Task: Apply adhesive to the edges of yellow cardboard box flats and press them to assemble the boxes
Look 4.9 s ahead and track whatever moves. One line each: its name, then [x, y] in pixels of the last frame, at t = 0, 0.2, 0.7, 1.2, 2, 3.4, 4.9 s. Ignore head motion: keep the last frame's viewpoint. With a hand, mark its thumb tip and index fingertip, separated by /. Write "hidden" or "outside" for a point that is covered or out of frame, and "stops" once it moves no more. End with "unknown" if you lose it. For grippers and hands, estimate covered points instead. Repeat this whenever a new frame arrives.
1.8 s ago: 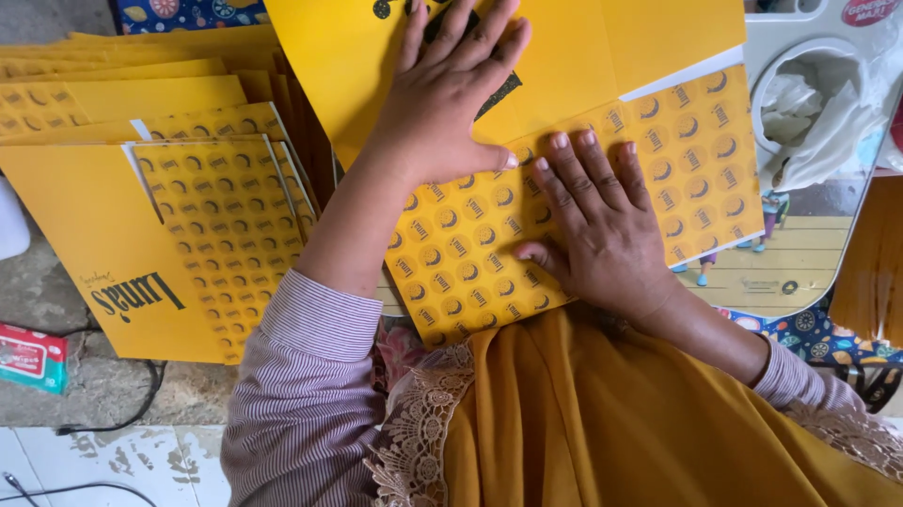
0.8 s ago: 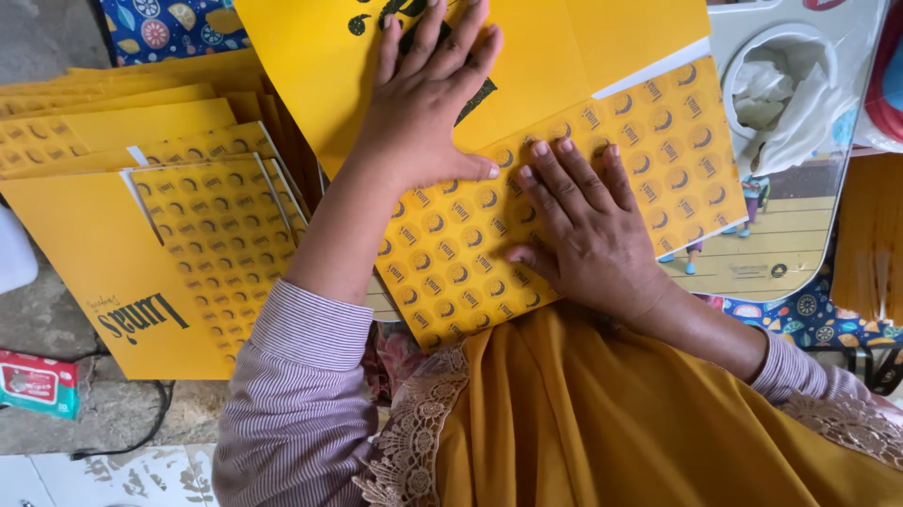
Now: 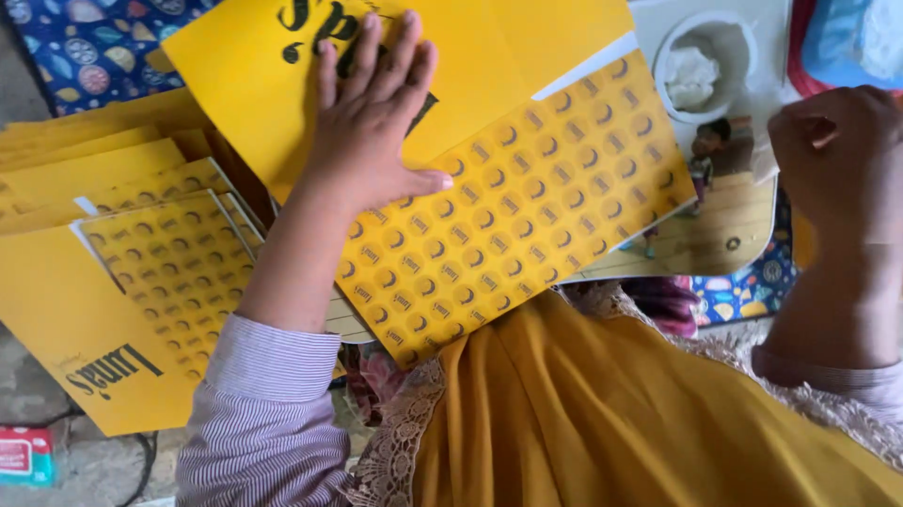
large white tissue sheet: [765, 144] [753, 165] [747, 170] stops
crumpled white tissue wad: [690, 76] [690, 76] [690, 76] [537, 82] hidden [692, 77] [692, 77]
small off-white tissue piece: hidden hidden hidden hidden hidden [418, 142] [466, 135]
left hand: [447, 183]/[432, 37] [447, 183]/[432, 40] [448, 185]/[431, 40] [451, 185]/[430, 43] [454, 183]/[435, 41] [444, 174]/[429, 43] [366, 252]/[292, 177]
right hand: [791, 119]/[785, 128] [775, 118]/[811, 170] [714, 89]/[735, 70] [566, 116]/[565, 116] [657, 111]/[655, 76] [446, 159]/[429, 150] [492, 137]/[477, 138]

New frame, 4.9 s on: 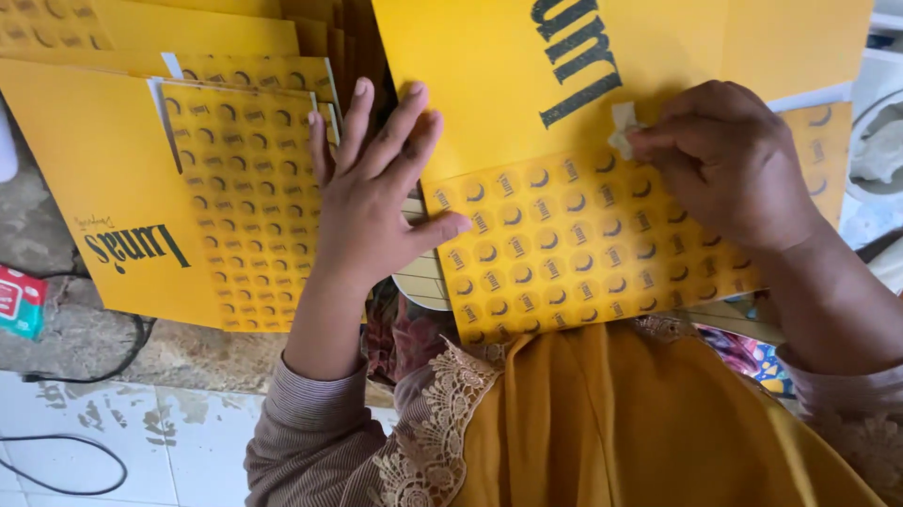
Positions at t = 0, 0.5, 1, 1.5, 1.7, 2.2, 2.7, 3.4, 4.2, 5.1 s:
yellow Luna's cardboard box flat: [638, 85] [634, 85] [632, 90] [636, 86] [635, 88] [636, 90] [631, 93] [636, 92] [687, 104] [751, 150]
small off-white tissue piece: [624, 131] [602, 140] [445, 179] [500, 166] [604, 143] [614, 145] [596, 147] [569, 150] [804, 112] [888, 133]
left hand: [477, 220]/[438, 113] [474, 228]/[434, 106] [483, 225]/[416, 101] [473, 223]/[402, 100] [475, 223]/[407, 101] [472, 222]/[411, 98] [467, 229]/[407, 104] [465, 220]/[408, 99] [465, 213]/[409, 154] [471, 295]/[394, 227]
right hand: [651, 142]/[637, 138] [615, 146]/[611, 146] [452, 199]/[450, 193] [525, 175]/[513, 176] [625, 148]/[610, 151] [626, 144]/[625, 157] [422, 208]/[412, 206] [587, 157]/[580, 154] [806, 127]/[816, 131] [890, 156]/[894, 147]

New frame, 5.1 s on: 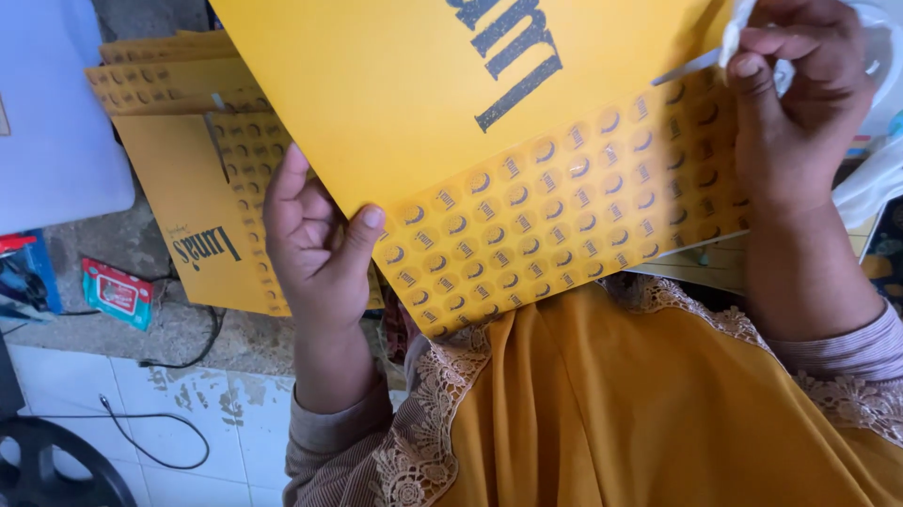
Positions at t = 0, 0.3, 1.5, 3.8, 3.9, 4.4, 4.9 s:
yellow Luna's cardboard box flat: [578, 62] [578, 61] [514, 43] hidden [524, 42] stops
small off-white tissue piece: [735, 31] [742, 31] [420, 205] [449, 190] stops
left hand: [373, 210]/[295, 152] [359, 212]/[297, 153] [386, 27]/[361, 36] unknown
right hand: [741, 51]/[749, 43] [744, 66]/[753, 51] [436, 216]/[422, 199] [460, 198]/[460, 190] stops

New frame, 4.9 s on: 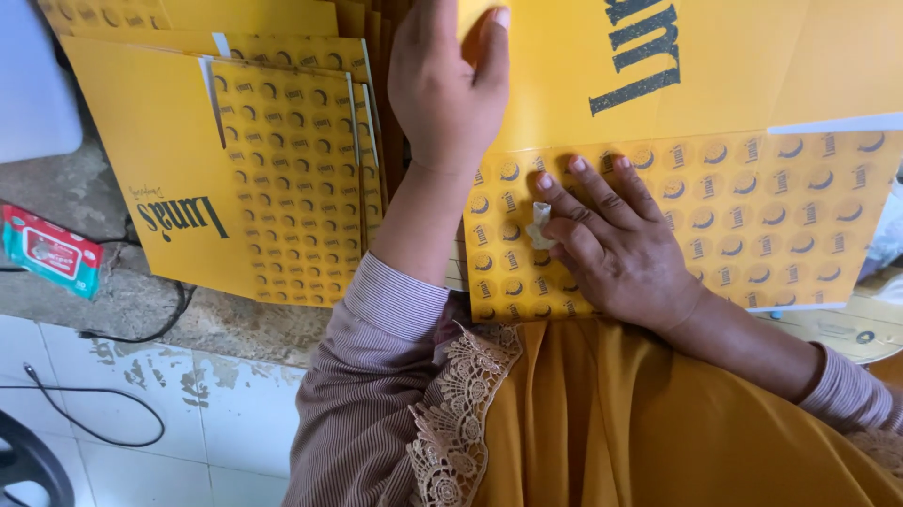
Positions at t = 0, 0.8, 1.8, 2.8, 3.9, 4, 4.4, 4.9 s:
small off-white tissue piece: [540, 225] [551, 229] [629, 211] [694, 205] [710, 188] [737, 164] [727, 122] [745, 120]
left hand: [492, 8]/outside [696, 77]/[730, 14] [695, 118]/[737, 13] [704, 101]/[726, 16] [664, 162]/[725, 18] stops
right hand: [555, 237]/[551, 227] [568, 242]/[560, 218] [640, 233]/[640, 214] [696, 226]/[706, 217] [716, 208]/[721, 199] [751, 182]/[754, 178] [726, 135]/[728, 135] [754, 127]/[750, 131]

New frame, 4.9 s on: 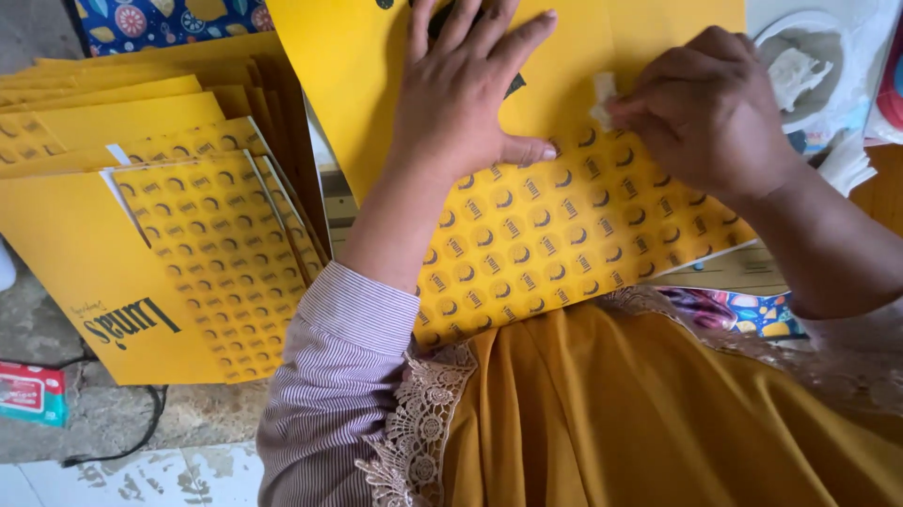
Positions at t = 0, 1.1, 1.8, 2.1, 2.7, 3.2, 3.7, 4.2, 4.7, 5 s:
small off-white tissue piece: [604, 101] [562, 120] [487, 147] [486, 145] [405, 174] [754, 208] [352, 214] [441, 172] [524, 133] [357, 195]
left hand: [549, 157]/[547, 18] [456, 225]/[430, 121] [435, 217]/[365, 119] [414, 233]/[354, 129] [413, 221]/[358, 125] [405, 228]/[347, 123] [384, 200]/[354, 127] [417, 222]/[354, 126] [416, 224]/[353, 127] [417, 233]/[352, 127]
right hand: [614, 106]/[611, 110] [576, 122]/[579, 133] [493, 152]/[505, 153] [493, 152]/[505, 146] [427, 173]/[424, 183] [774, 183]/[775, 176] [382, 220]/[373, 213] [857, 149]/[858, 150] [533, 144]/[530, 137] [380, 205]/[368, 201]

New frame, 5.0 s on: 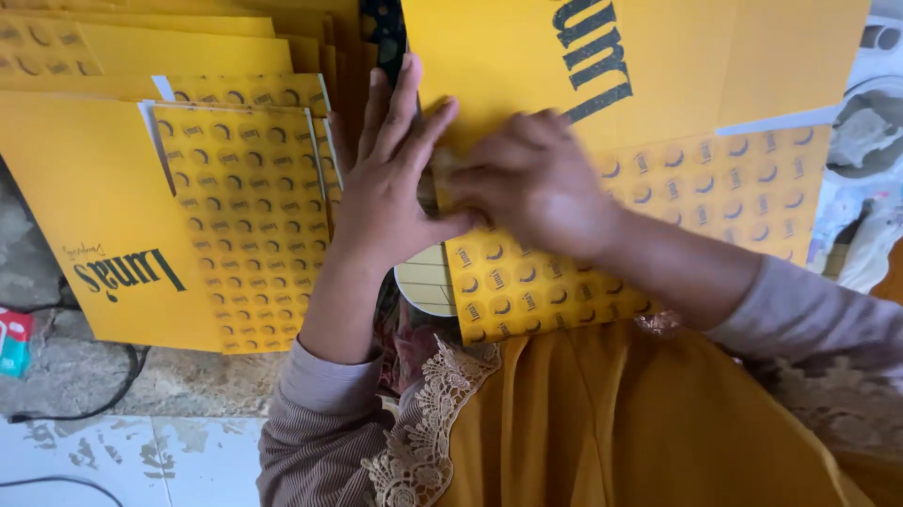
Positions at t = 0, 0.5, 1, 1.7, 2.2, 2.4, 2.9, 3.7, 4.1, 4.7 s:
small off-white tissue piece: [444, 172] [520, 156] [738, 139] [671, 130] [676, 223] [690, 147] [610, 155] [498, 161] [647, 156] [497, 168]
right hand: [464, 187]/[457, 180] [542, 161]/[524, 166] [748, 151]/[746, 146] [675, 155]/[678, 129] [694, 219]/[677, 218] [689, 159]/[690, 144] [610, 169]/[608, 163] [517, 177]/[504, 187] [650, 166]/[650, 165] [504, 192]/[501, 184]

